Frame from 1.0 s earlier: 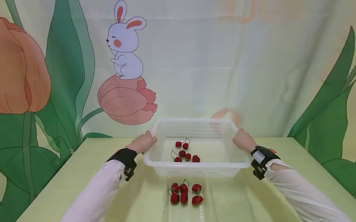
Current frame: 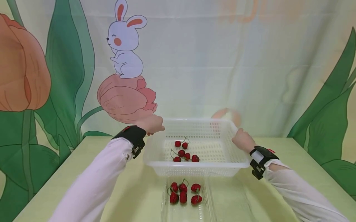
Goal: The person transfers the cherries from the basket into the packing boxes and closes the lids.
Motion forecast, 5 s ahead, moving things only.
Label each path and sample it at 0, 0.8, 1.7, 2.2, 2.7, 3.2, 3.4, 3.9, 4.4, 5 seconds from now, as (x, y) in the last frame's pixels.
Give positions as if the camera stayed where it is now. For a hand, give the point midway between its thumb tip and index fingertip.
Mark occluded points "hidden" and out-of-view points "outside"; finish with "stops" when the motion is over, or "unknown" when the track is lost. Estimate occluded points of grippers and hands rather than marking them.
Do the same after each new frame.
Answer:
pair of red cherries: (179, 156) (179, 156) (179, 156) (179, 156) (179, 156) (179, 156) (178, 156) (178, 152) (179, 146) (182, 140)
left hand: (159, 129) (175, 133) (175, 136) (175, 138) (173, 144) (171, 145) (170, 145) (170, 141) (170, 137) (173, 132)

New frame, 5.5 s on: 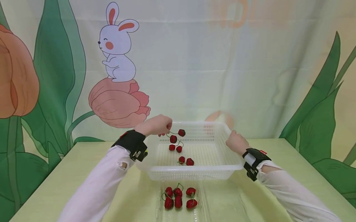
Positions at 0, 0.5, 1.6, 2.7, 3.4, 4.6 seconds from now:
pair of red cherries: (177, 136) (180, 134) (185, 145) (181, 157) (180, 170) (177, 192)
left hand: (166, 130) (167, 129) (170, 135) (169, 145) (169, 155) (167, 175)

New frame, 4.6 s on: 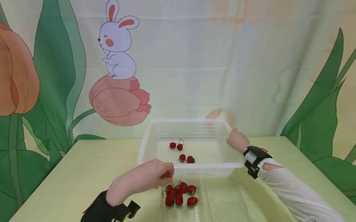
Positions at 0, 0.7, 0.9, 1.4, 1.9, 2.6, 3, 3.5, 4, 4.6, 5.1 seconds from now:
pair of red cherries: (177, 190) (176, 197) (175, 200) (173, 207) (172, 209) stops
left hand: (167, 173) (166, 179) (167, 182) (166, 187) (166, 188) (163, 190) (163, 191) (163, 191) (165, 188) (167, 185) (168, 173)

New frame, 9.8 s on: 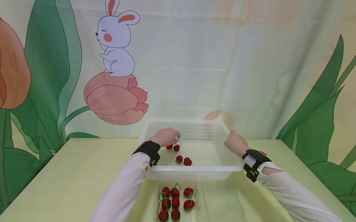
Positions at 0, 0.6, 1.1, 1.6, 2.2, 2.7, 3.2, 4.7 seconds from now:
pair of red cherries: (173, 147) (172, 147) (174, 146) (174, 145) (175, 136) (173, 130) (175, 123) (181, 131)
left hand: (174, 137) (172, 139) (172, 136) (171, 135) (170, 127) (169, 122) (170, 115) (177, 119)

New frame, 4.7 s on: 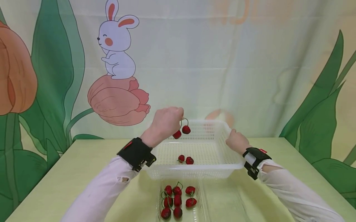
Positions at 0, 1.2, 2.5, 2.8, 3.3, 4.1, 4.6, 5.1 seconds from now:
pair of red cherries: (181, 131) (183, 152) (192, 187) (191, 196) (187, 210) (175, 221) (174, 221) hidden
left hand: (177, 118) (179, 136) (190, 166) (190, 173) (186, 184) (177, 196) (174, 200) (174, 202)

